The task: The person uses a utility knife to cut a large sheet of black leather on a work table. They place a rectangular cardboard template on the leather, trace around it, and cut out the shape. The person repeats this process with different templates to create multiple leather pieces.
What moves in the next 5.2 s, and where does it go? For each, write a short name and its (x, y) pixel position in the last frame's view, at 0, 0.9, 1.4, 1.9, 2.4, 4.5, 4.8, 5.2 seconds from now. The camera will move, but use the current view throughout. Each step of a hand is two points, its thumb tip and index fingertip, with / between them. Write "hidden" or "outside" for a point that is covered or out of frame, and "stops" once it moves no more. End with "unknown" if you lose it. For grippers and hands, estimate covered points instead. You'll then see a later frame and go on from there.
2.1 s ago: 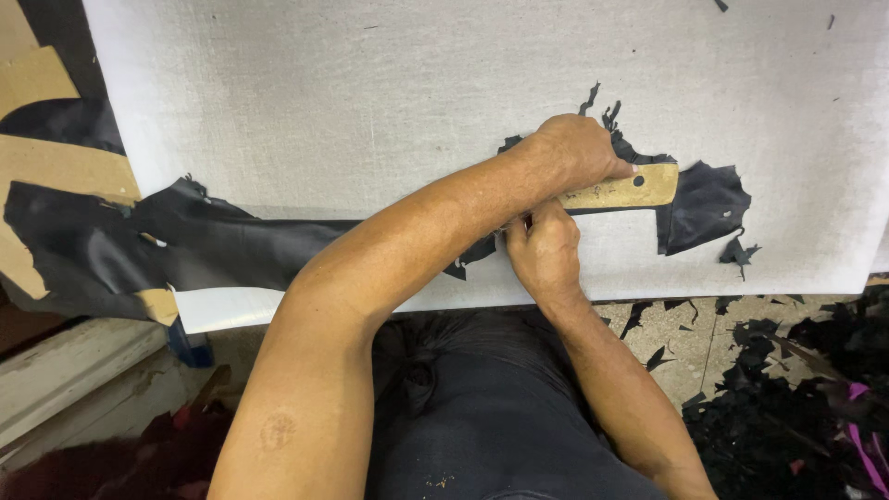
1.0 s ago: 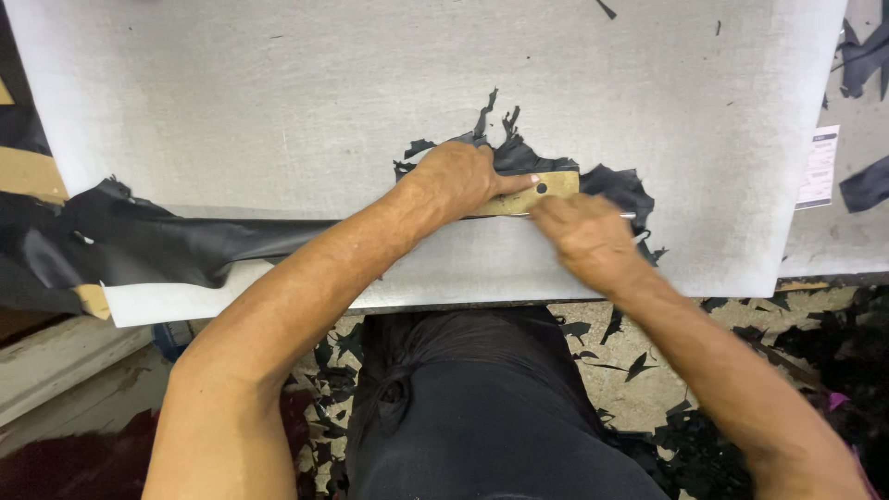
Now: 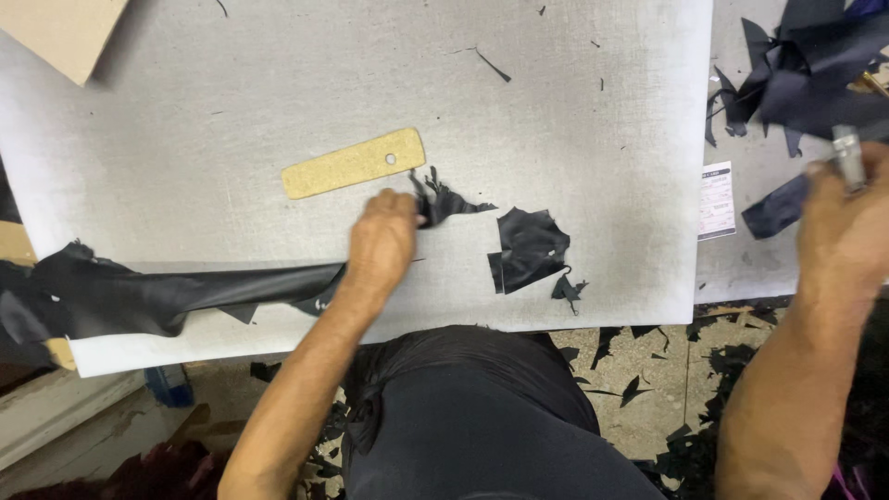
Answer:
metal utility knife: (849, 157) (648, 266) (692, 239) (606, 255) (551, 189) (483, 246) (483, 259) (488, 257)
large ragged black leather sheet: (195, 292) (316, 324) (329, 276) (357, 273) (328, 281) (289, 270) stops
left hand: (415, 214)/(407, 214) (226, 321)/(208, 294) (187, 295)/(135, 266) (204, 317)/(211, 318) (126, 317)/(124, 299) (80, 264)/(10, 257) (86, 291)/outside (20, 305)/outside
right hand: (785, 165)/(816, 154) (646, 278)/(659, 279) (676, 246)/(697, 233) (580, 238)/(580, 237) (538, 182)/(543, 172) (498, 192)/(502, 210) (475, 229)/(480, 253) (475, 229)/(478, 251)

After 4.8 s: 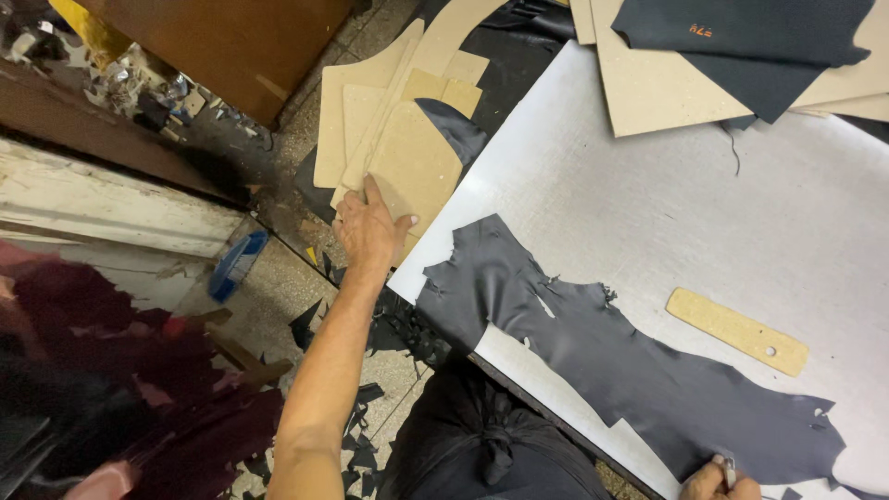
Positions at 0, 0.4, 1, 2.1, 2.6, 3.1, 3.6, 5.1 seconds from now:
metal utility knife: (729, 474) (731, 474) (728, 473) outside outside outside (796, 459) (757, 498)
wide rectangular cardboard template: hidden hidden (347, 120) (685, 454) (685, 455) (642, 498) (674, 400) (678, 400)
bunch of shaped cardboard templates: (413, 160) (395, 153) (408, 142) (451, 191) stops
curved black leather piece: (454, 128) (450, 124) (466, 110) (482, 129) stops
left hand: (414, 223)/(360, 178) (374, 196)/(337, 172) (296, 163)/(289, 130) (578, 345)/(594, 323) (554, 415)/(558, 387) (517, 452)/(517, 447) (558, 372)/(568, 357) (554, 383)/(569, 362)
right hand: (740, 445)/(729, 466) (733, 441)/(722, 461) (716, 438)/(706, 453) outside outside outside (764, 455)/(766, 448) (749, 488)/(759, 473)

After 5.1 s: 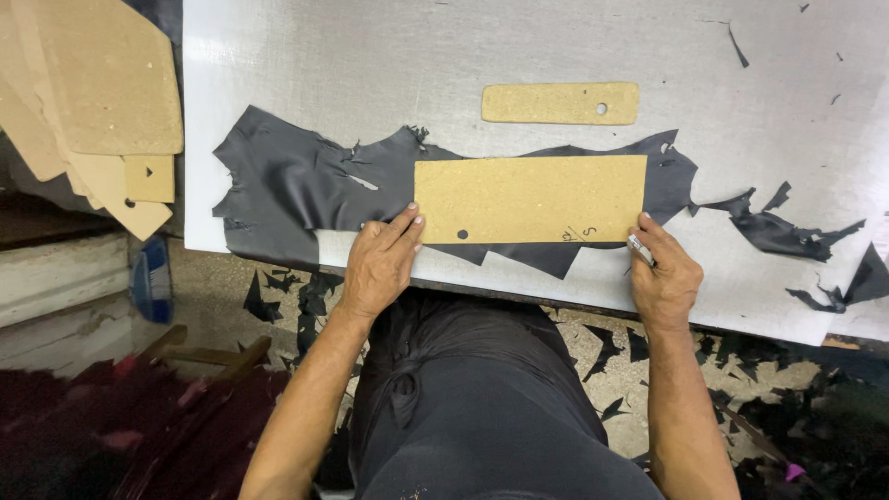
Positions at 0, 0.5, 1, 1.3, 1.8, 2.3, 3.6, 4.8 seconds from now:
metal utility knife: (640, 249) (670, 190) (479, 156) (438, 156) (560, 161) (657, 183) (593, 249) (437, 273)
left hand: (419, 244)/(420, 218) (517, 261)/(504, 213) (512, 231)/(504, 191) (525, 234)/(501, 189) (516, 237)/(493, 190) (589, 229)/(590, 177) (501, 180)/(498, 175) (513, 172)/(524, 177)
right hand: (633, 243)/(636, 226) (678, 203)/(685, 174) (491, 160)/(478, 148) (464, 170)/(439, 148) (588, 181)/(569, 154) (662, 196)/(669, 182) (600, 259)/(606, 255) (436, 285)/(441, 280)

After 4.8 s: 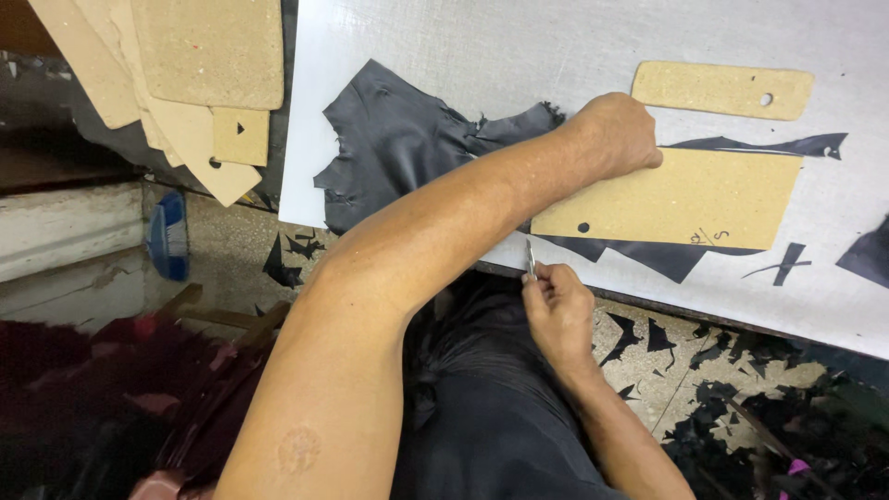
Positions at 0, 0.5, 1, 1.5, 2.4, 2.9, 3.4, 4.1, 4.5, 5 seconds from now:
metal utility knife: (531, 261) (569, 238) (623, 246) (760, 262) (745, 279) (838, 250) (754, 211) (624, 149) (586, 177) (803, 257)
large ragged black leather sheet: (417, 146) (417, 146) (417, 146) (417, 146) (417, 146) (417, 146) (417, 146) (447, 146) (443, 174) (671, 184)
wide rectangular cardboard template: (667, 199) (667, 199) (667, 199) (667, 199) outside outside stops
jagged black leather offcut: (868, 254) (868, 254) (868, 254) (868, 254) (868, 254) (820, 247) hidden hidden hidden hidden
thin black leather trimming: (757, 144) (757, 144) (757, 144) (757, 144) (757, 144) (751, 165) hidden hidden hidden hidden
left hand: (620, 157)/(628, 163) (573, 179)/(654, 160) (559, 174)/(629, 162) (573, 209)/(631, 158) outside (706, 171)/(704, 165) (534, 292)/(534, 289) (377, 145)/(337, 135) (383, 161)/(368, 161) (694, 98)/(724, 45)
right hand: (530, 274)/(534, 268) (567, 253)/(554, 234) (606, 262)/(591, 236) (791, 274)/(775, 255) (755, 267)/(762, 263) (842, 257)/(860, 249) (807, 292)/(824, 294) (607, 164)/(628, 126) (561, 190)/(569, 191) (766, 264)/(766, 275)

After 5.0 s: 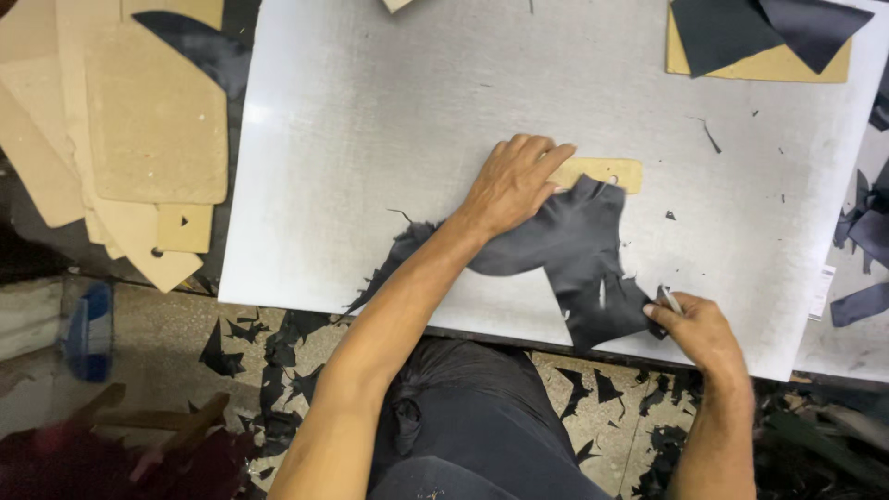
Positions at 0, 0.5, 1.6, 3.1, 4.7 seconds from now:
metal utility knife: (671, 300) (640, 319) hidden (661, 171) (634, 177)
narrow yellow cardboard template: (583, 175) (583, 175) (583, 175) (622, 132) (638, 129)
bunch of shaped cardboard templates: (160, 118) (160, 118) (160, 118) (153, 104) (307, 91)
left hand: (555, 186)/(566, 150) (518, 303)/(503, 239) (475, 265)/(452, 209) (198, 187)/(78, 164) unknown
right hand: (646, 308)/(650, 317) (617, 320)/(624, 332) (601, 269)/(597, 269) (664, 178)/(661, 181) (626, 174)/(656, 171)

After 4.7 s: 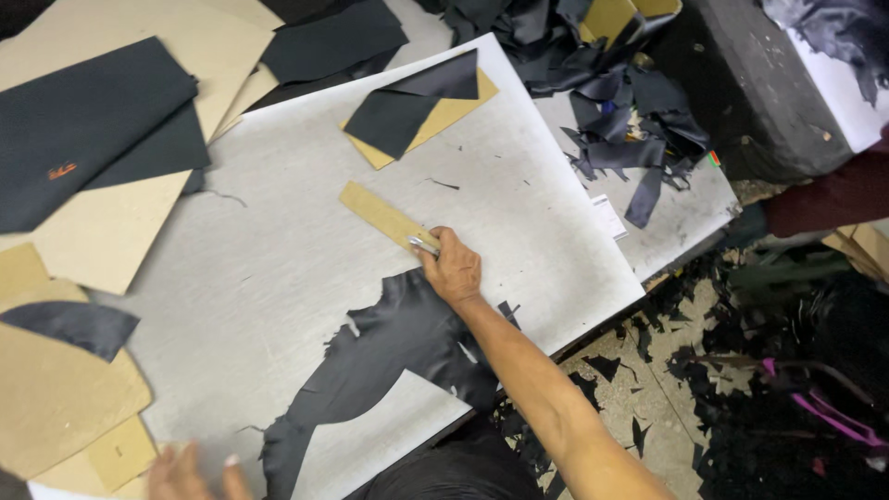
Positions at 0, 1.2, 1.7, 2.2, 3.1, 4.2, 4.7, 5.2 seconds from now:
metal utility knife: (424, 246) (597, 129) (635, 127) (647, 149) (456, 306) (338, 366) (452, 273) (441, 303)
narrow pale template with handwriting: hidden hidden hidden (649, 198) (394, 341) (383, 347) stops
right hand: (416, 248)/(434, 231) (606, 147)/(602, 133) (653, 134)/(653, 126) (663, 167)/(663, 122) (438, 318)/(441, 306) (359, 359)/(335, 359) (464, 273)/(455, 269) (450, 315)/(451, 308)

